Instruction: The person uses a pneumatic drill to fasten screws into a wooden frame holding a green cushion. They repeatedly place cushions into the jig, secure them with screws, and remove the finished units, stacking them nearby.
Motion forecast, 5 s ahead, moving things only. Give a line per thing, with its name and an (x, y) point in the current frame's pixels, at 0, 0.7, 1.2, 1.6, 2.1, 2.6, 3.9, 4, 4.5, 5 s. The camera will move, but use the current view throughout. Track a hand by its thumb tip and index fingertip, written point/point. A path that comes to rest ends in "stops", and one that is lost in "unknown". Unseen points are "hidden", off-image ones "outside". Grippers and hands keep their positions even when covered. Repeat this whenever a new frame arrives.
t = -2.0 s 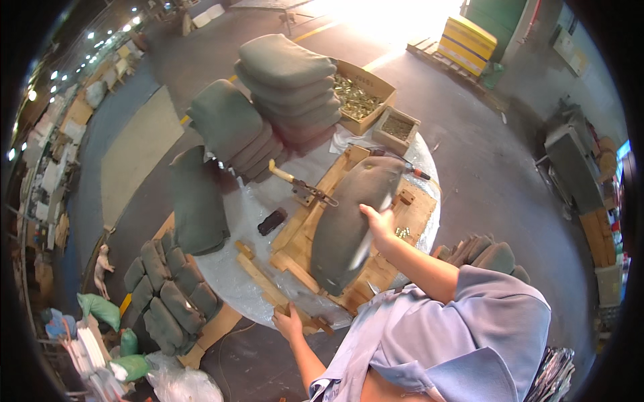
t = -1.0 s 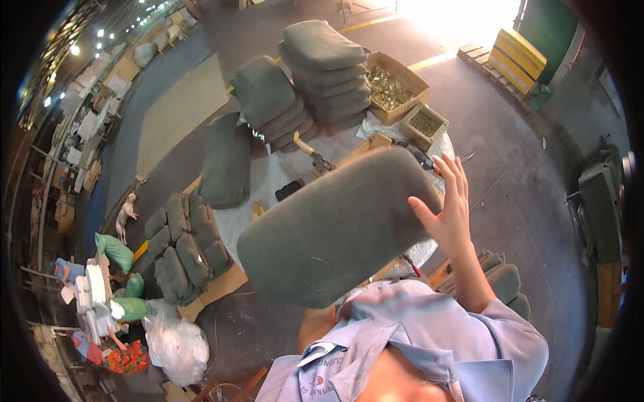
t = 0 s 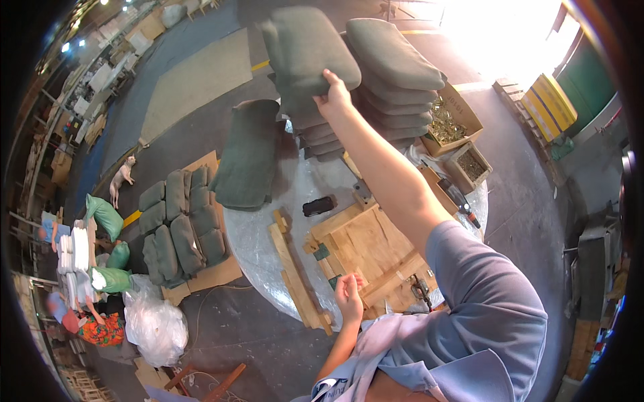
green cushion: (310, 55) (310, 90) stops
green cushion: (248, 153) (245, 157) (230, 168) (287, 293) (342, 300) (432, 247) (432, 245) (432, 252) (424, 241) (390, 237)
left hand: (350, 276)/(355, 275) (239, 193)/(244, 200) (212, 216)/(215, 214) (291, 361)/(280, 342) (263, 340)/(266, 336) (277, 315)/(292, 312) (372, 266)/(361, 255) (365, 271)/(358, 262) (336, 288)/(330, 286) (365, 290)/(364, 292)
right hand: (324, 75)/(327, 79) (389, 250)/(383, 246) (404, 252)/(396, 244) (331, 287)/(322, 267) (393, 282)/(381, 266) (450, 285)/(442, 261) (488, 244)/(477, 237) (489, 252)/(478, 243) (477, 245)/(465, 237) (431, 229)/(417, 229)

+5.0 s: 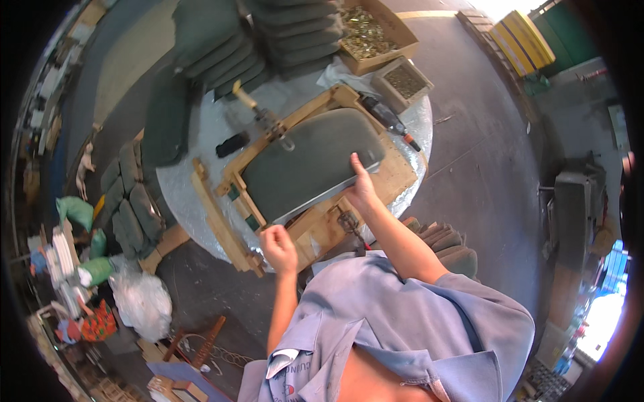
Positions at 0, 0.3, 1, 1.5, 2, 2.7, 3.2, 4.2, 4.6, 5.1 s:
yellow-handled toggle clamp: (265, 118) (265, 118) (265, 118) (265, 118) (265, 118) (265, 118) (237, 114) (254, 109) stops
left hand: (280, 226)/(281, 228) (358, 144)/(350, 130) (335, 114)/(323, 107) (340, 124)/(329, 113) (246, 179)/(241, 177) (256, 161)/(241, 154) (255, 159)/(242, 153) (326, 209)/(315, 194) (325, 207)/(320, 190) (322, 203)/(312, 193)
right hand: (355, 154)/(343, 155) (347, 166)/(342, 174) (354, 113)/(363, 116) (355, 119)/(363, 121) (311, 101)/(312, 96) (303, 106)/(305, 103) (214, 64)/(210, 73) (359, 246)/(364, 241) (361, 243)/(364, 240) (364, 248)/(371, 251)

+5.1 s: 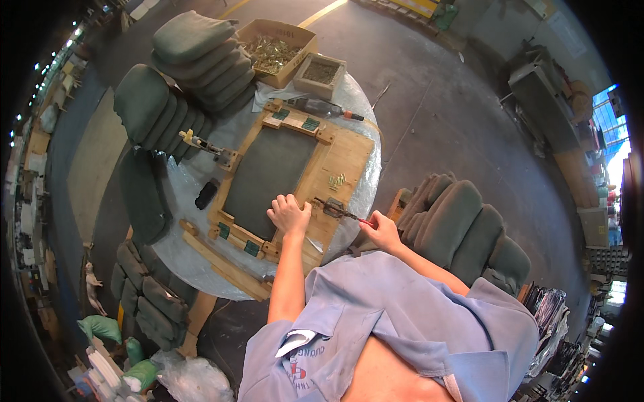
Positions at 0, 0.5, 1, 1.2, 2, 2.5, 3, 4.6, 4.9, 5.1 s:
red-handled toggle clamp: (340, 211) (327, 202) (322, 201) (328, 205) (331, 206) (325, 206) (332, 207) stops
left hand: (305, 204)/(292, 200) (304, 207)/(294, 211) (306, 206)/(298, 206) (303, 206)/(295, 209) (353, 166)/(347, 167) (314, 145)/(308, 147) (306, 383)/(294, 369) (268, 208)/(253, 204) (244, 195)/(226, 193) (251, 198)/(232, 196)
right hand: (361, 225)/(370, 225) (327, 199)/(338, 201) (311, 192)/(322, 195) (333, 202)/(347, 206) (335, 214)/(342, 220) (343, 216)/(345, 223) (223, 290)/(217, 289) (306, 148)/(303, 136) (268, 124)/(261, 112) (272, 133)/(262, 121)

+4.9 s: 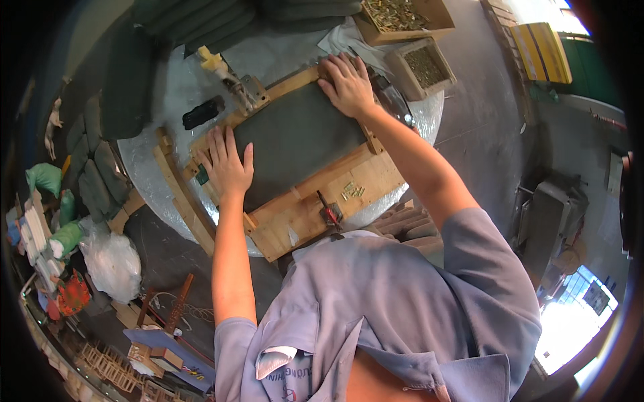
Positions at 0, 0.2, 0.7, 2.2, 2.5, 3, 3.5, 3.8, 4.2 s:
wooden clamping bar with holes: (184, 193) (184, 193) (184, 193) (198, 196) (232, 166) (258, 133) (257, 134) (256, 135) (256, 139)
yellow-handled toggle clamp: (233, 84) (233, 84) (233, 84) (221, 97) (219, 101) (216, 111) (250, 78) (265, 70) (265, 80)
left hand: (247, 146)/(226, 131) (252, 151)/(231, 135) (234, 145)/(214, 131) (208, 237)/(188, 231) (250, 166)/(234, 146) (279, 126)/(274, 109) (283, 127)/(279, 111) (281, 127)/(278, 116) (282, 130)/(278, 120)
right hand: (325, 80)/(328, 59) (321, 90)/(320, 67) (323, 82)/(319, 60) (197, 44)/(203, 29) (191, 42)/(202, 28) (191, 40)/(199, 29) (201, 25)/(211, 18) (206, 34)/(236, 24) (222, 47)/(233, 51)

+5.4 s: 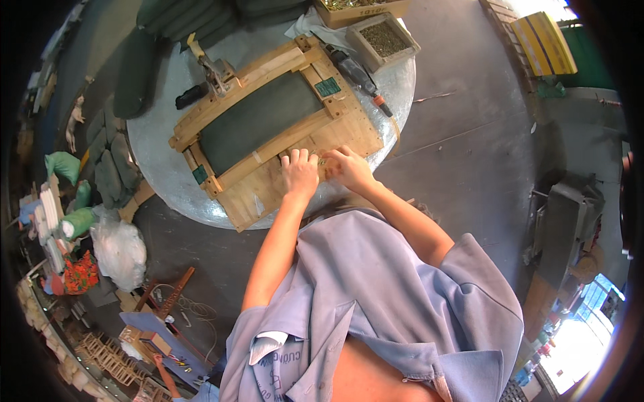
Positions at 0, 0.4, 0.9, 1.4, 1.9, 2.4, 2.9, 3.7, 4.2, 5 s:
small brass bracket: (314, 161) (311, 156) (236, 139) (214, 141) (215, 143) (215, 143) (215, 143) (215, 143) (215, 143) (204, 143)
small brass bracket: (328, 164) (332, 157) (333, 133) (302, 81) (303, 80) (303, 80) (303, 80) (303, 80) (303, 80) (306, 73)
left hand: (315, 167)/(313, 161) (315, 168)/(315, 162) (240, 146)/(238, 143) (212, 150)/(204, 144) (200, 156)/(187, 159) (198, 160)/(188, 162) (197, 159)/(189, 161) (191, 160)/(189, 161) (199, 145)/(178, 151) (207, 149)/(205, 147)
right hand: (334, 168)/(327, 158) (332, 164)/(330, 159) (334, 138)/(340, 136) (303, 87)/(319, 94) (315, 179)/(321, 170) (322, 142)/(327, 128) (324, 124)/(323, 115) (319, 148)/(336, 141) (337, 140)/(351, 144) (310, 82)/(309, 81)

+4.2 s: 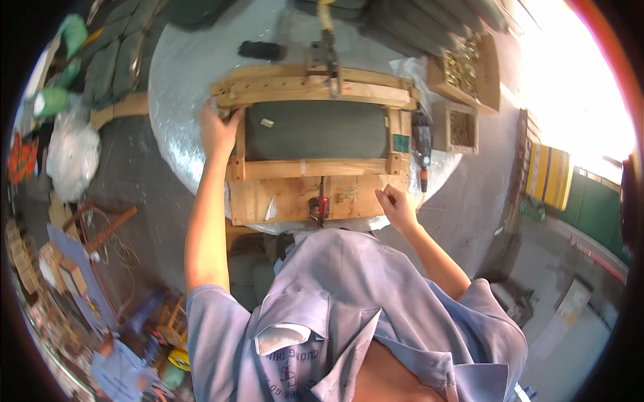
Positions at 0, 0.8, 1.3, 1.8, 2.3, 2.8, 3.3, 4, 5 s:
pneumatic drill: (423, 143) (423, 143) (423, 143) (423, 140) (418, 138) (418, 134) (424, 136) (407, 183) (488, 179)
small brass bracket: (267, 123) (250, 113) (243, 113) (231, 114) hidden hidden hidden hidden hidden
left hand: (240, 109)/(211, 100) (245, 119)/(242, 115) (244, 114)/(236, 120) (238, 108)/(221, 112) (318, 137)/(314, 132) (383, 119)/(380, 119) (390, 119)/(387, 111) (418, 160)/(411, 166) (291, 176)/(294, 185)
right hand: (378, 191)/(387, 201) (385, 124)/(385, 122) (383, 121)/(385, 121) (408, 136)/(417, 131) (411, 140)/(429, 131) (412, 149)/(429, 138) (417, 144)/(432, 128) (412, 212)/(432, 191) (486, 161)/(495, 164)

